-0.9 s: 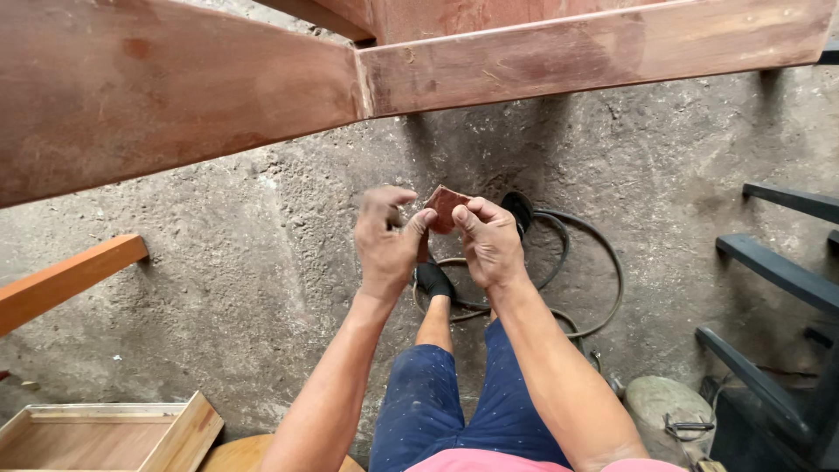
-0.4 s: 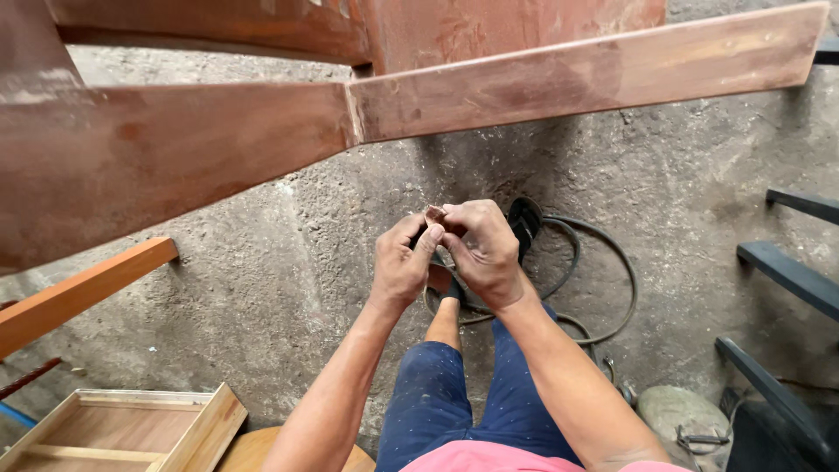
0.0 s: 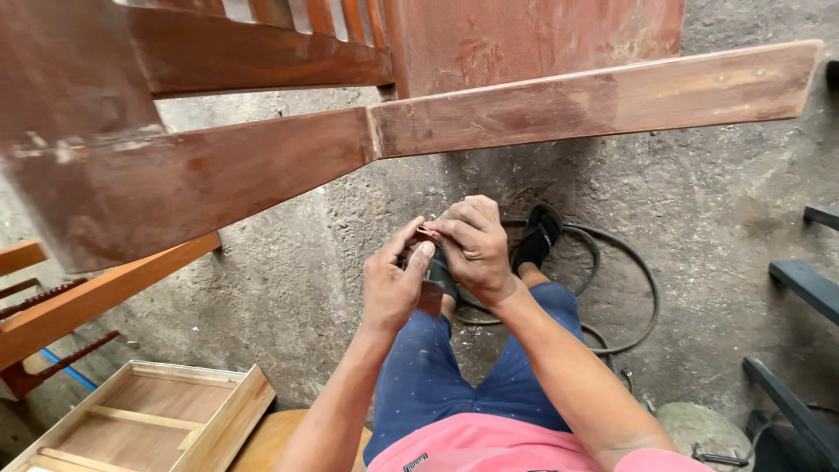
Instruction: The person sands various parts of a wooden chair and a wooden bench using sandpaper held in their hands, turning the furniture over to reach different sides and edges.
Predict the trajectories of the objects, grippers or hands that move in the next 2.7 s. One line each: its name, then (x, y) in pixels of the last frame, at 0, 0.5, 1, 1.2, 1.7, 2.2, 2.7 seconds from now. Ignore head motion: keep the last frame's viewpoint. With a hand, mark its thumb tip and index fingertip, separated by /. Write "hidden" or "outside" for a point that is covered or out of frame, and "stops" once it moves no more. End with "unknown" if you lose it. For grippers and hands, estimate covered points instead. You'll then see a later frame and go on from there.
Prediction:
small reddish-brown piece of sandpaper: (426, 232) (398, 174) (389, 157) (389, 155) (384, 165) (612, 390) (579, 292)
left hand: (423, 245)/(417, 220) (171, 180)/(117, 112) (251, 182)/(218, 104) (245, 183)/(209, 107) (235, 176)/(202, 101) (347, 286)/(331, 232) (410, 173)/(366, 127)
right hand: (433, 231)/(431, 224) (396, 170)/(403, 172) (399, 153)/(396, 169) (395, 153)/(393, 168) (378, 168)/(387, 181) (605, 384)/(608, 379) (573, 294)/(581, 283)

